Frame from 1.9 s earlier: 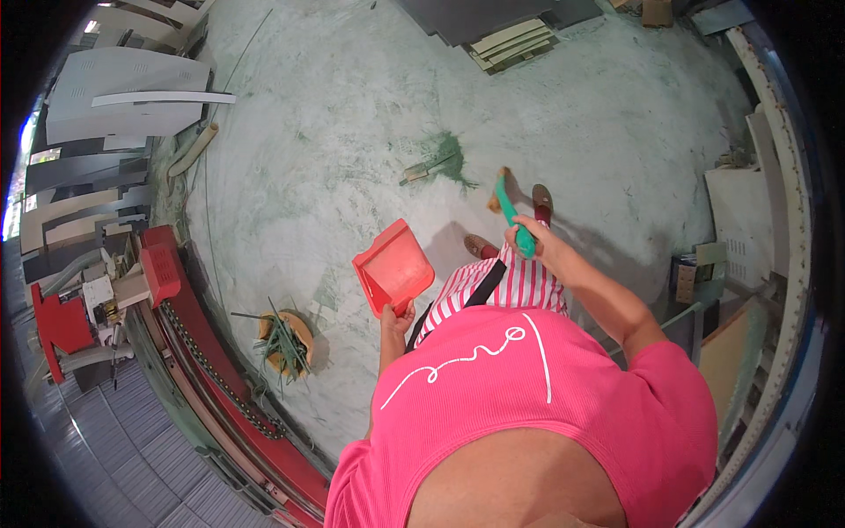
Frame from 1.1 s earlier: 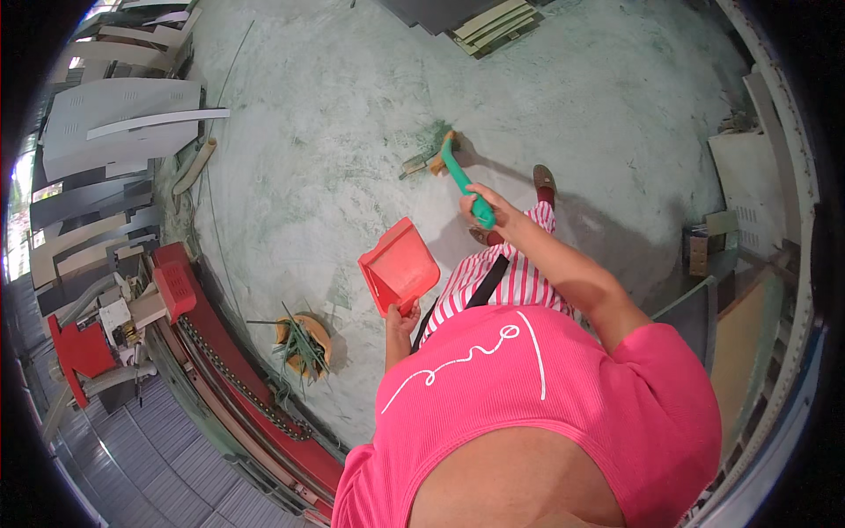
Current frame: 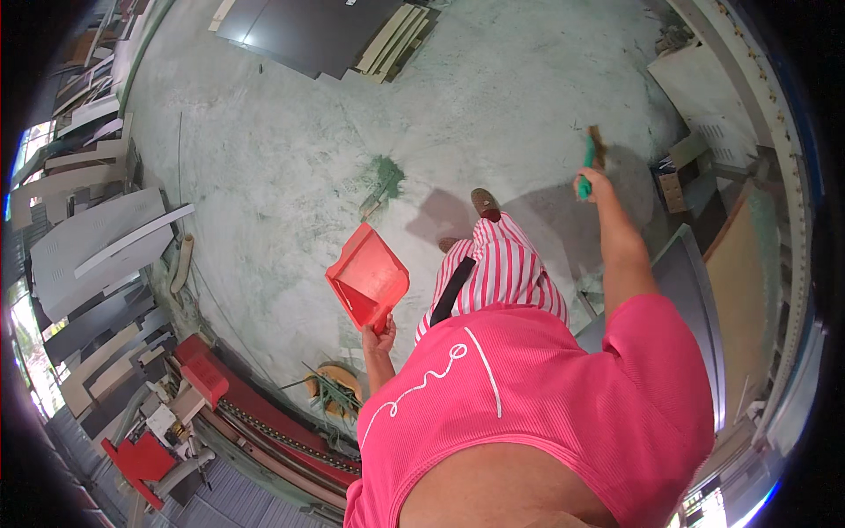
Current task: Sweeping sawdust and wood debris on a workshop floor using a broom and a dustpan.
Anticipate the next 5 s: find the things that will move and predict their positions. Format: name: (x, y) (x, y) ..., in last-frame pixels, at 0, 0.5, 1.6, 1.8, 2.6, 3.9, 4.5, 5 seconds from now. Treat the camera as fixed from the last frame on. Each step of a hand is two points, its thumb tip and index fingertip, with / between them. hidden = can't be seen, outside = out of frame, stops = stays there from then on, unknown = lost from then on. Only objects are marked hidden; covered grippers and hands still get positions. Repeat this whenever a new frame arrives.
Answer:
red plastic dustpan: (367, 279) (371, 290) (343, 301) (357, 293) (382, 307) (377, 298) (373, 297) (376, 304)
green-handled broom: (588, 164) (438, 167) (439, 90) (443, 127) (418, 152) (375, 209) (432, 137) (411, 175)
left hand: (373, 320)/(381, 312) (382, 329)/(392, 317) (362, 329)/(363, 322) (370, 311)/(374, 304) (400, 324)/(407, 315) (395, 318)/(401, 309) stops
right hand: (580, 167)/(581, 174) (445, 187)/(451, 195) (433, 108)/(435, 112) (433, 161)/(444, 154) (437, 171)/(445, 168) (408, 214)/(418, 214) (443, 154)/(451, 156) (423, 188)/(432, 192)

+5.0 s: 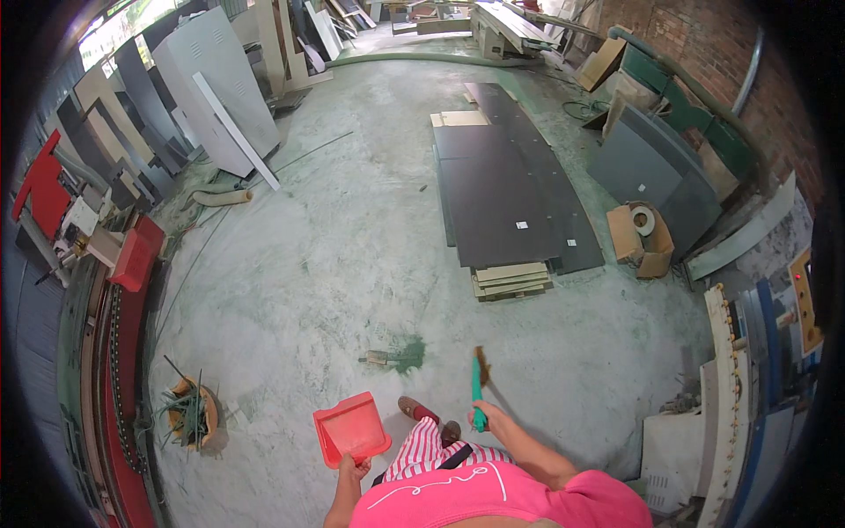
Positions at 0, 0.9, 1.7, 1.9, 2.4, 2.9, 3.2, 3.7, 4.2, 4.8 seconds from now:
red plastic dustpan: (351, 430) (340, 377) (327, 394) (325, 400) (334, 390) (350, 361) (363, 326) (371, 326) (366, 307) (335, 233)
green-handled broom: (477, 387) (538, 356) (432, 327) (440, 323) (437, 326) (431, 273) (458, 252) (422, 263) (437, 203) (386, 189)
left hand: (349, 452)/(362, 452) (333, 402)/(345, 404) (322, 415)/(335, 415) (324, 423)/(333, 421) (332, 414)/(341, 413) (349, 386)/(358, 385) (364, 354)/(372, 353) (378, 350)/(383, 347) (367, 324)/(375, 324) (334, 250)/(344, 249)
right hand: (475, 401)/(477, 409) (528, 364)/(529, 367) (440, 346)/(445, 348) (457, 344)/(461, 343) (443, 344)/(444, 347) (449, 293)/(449, 290) (461, 269)/(464, 269) (441, 271)/(442, 274) (441, 215)/(444, 215) (403, 187)/(408, 188)

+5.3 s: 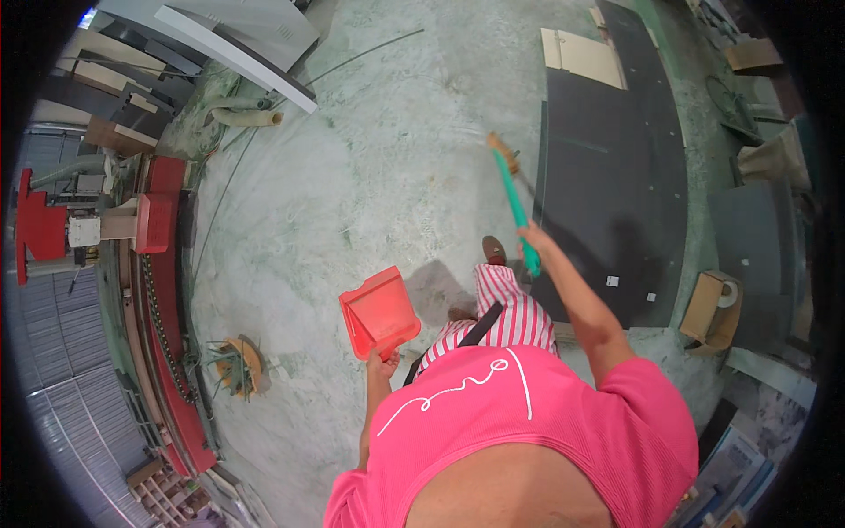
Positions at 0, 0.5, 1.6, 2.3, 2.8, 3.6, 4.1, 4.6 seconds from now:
red plastic dustpan: (379, 314) (383, 301) (390, 325) (356, 298) (354, 303) (348, 252) (319, 217) (334, 219)
green-handled broom: (514, 202) (493, 195) (457, 148) (375, 190) (459, 101) (337, 153) (426, 51) (358, 106)
left hand: (380, 347)/(388, 345) (395, 340)/(402, 335) (404, 353)/(412, 346) (371, 329)/(378, 323) (365, 330)/(375, 324) (357, 280)/(366, 273) (331, 239)/(338, 235) (343, 238)/(351, 234)
right hand: (517, 233)/(521, 226) (506, 217)/(509, 215) (451, 161)/(453, 162) (403, 180)/(410, 185) (455, 107)/(460, 110) (370, 143)/(369, 147) (432, 59)/(435, 61) (368, 113)/(373, 114)

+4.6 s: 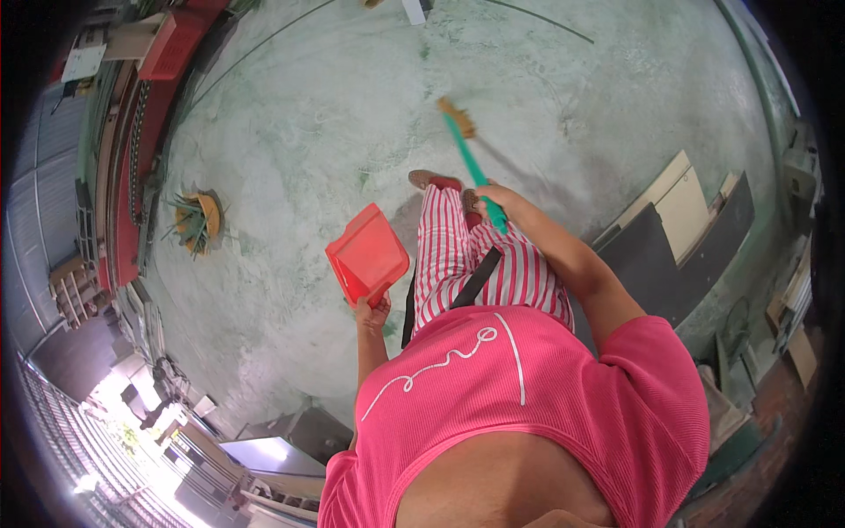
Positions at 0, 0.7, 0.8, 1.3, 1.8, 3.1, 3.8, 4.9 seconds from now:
red plastic dustpan: (367, 256) (356, 194) (358, 188) (344, 179) (346, 159) (353, 141) (348, 117) (366, 150)
green-handled broom: (473, 165) (585, 128) (604, 126) (499, 97) (410, 87) (398, 42) (588, 39) outside
left hand: (366, 290)/(375, 286) (350, 238)/(359, 233) (348, 229)/(359, 227) (338, 217)/(350, 216) (340, 198)/(352, 195) (350, 179)/(363, 175) (352, 152)/(364, 147) (381, 178)/(387, 172)
right hand: (477, 191)/(481, 190) (582, 153)/(584, 154) (596, 137)/(596, 141) (492, 120)/(496, 121) (451, 102)/(451, 104) (422, 48)/(425, 53) (582, 44)/(585, 48) outside

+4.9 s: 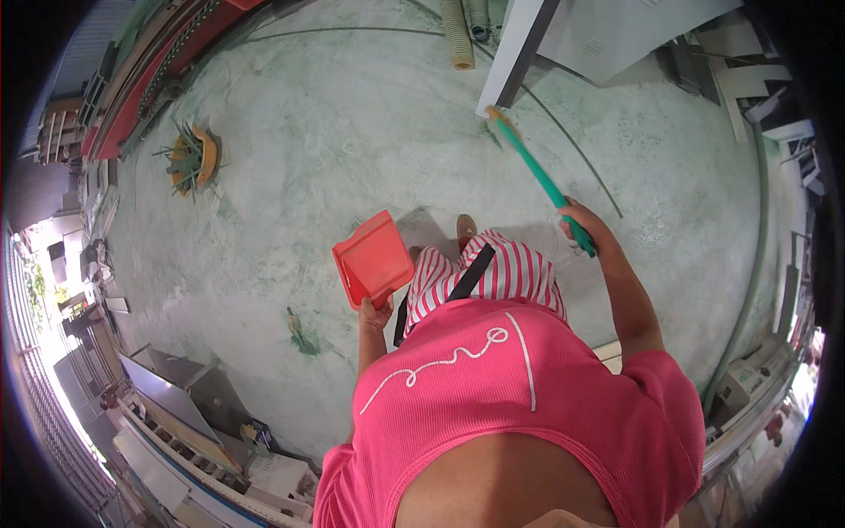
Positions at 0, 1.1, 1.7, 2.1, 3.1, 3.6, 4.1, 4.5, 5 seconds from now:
red plastic dustpan: (372, 260) (363, 278) (352, 246) (336, 238) (314, 223) (326, 236) (319, 224) (331, 208) (305, 162)
green-handled broom: (539, 176) (470, 160) (399, 173) (439, 113) (368, 136) (378, 135) (349, 107) (379, 56) (298, 81)
left hand: (372, 295)/(379, 290) (371, 308)/(378, 301) (355, 281)/(365, 273) (341, 270)/(351, 262) (320, 252)/(334, 243) (332, 260)/(345, 251) (329, 251)/(342, 242) (335, 238)/(350, 232) (316, 185)/(324, 176)
right hand: (562, 211)/(563, 209) (492, 194)/(489, 180) (434, 187)/(432, 183) (462, 134)/(465, 132) (411, 137)/(412, 139) (398, 139)/(410, 143) (385, 98)/(391, 103) (388, 61)/(395, 64) (323, 67)/(330, 69)

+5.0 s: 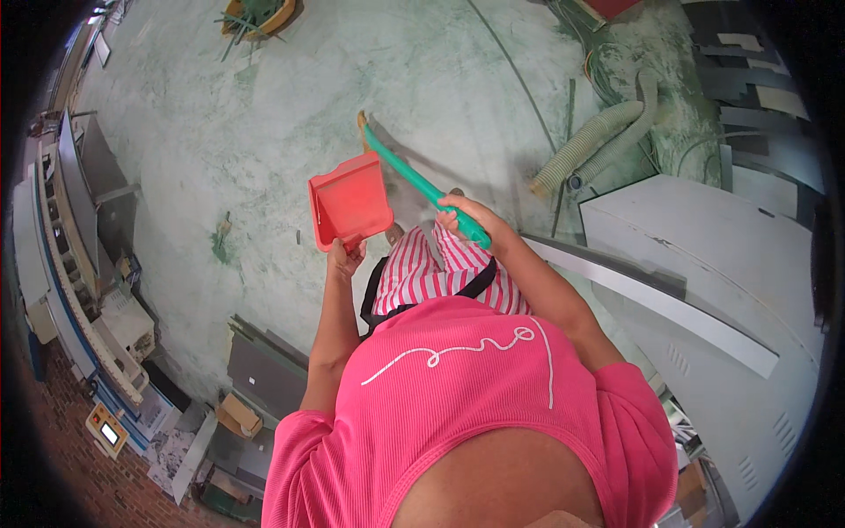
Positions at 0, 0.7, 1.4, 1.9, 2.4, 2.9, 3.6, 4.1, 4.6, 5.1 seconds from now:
red plastic dustpan: (350, 202) (352, 207) (346, 115) (337, 124) (336, 137) (347, 119) (353, 97) (376, 112) (378, 135) (330, 107)
green-handled broom: (416, 180) (548, 146) (437, 63) (505, 55) (426, 59) (474, 47) outside outside outside outside
left hand: (343, 236)/(355, 233) (343, 232)/(355, 228) (335, 151)/(349, 148) (325, 156)/(342, 155) (330, 164)/(343, 163) (335, 153)/(351, 151) (359, 127)/(373, 120) (396, 136)/(402, 133) (399, 143)/(409, 143) (353, 125)/(361, 119)
right hand: (447, 201)/(449, 208) (553, 155)/(552, 161) (466, 82)/(466, 85) (505, 68)/(510, 72) (452, 76)/(454, 78) (484, 58)/(488, 64) (490, 9)/(485, 7) outside/(462, 2) outside outside

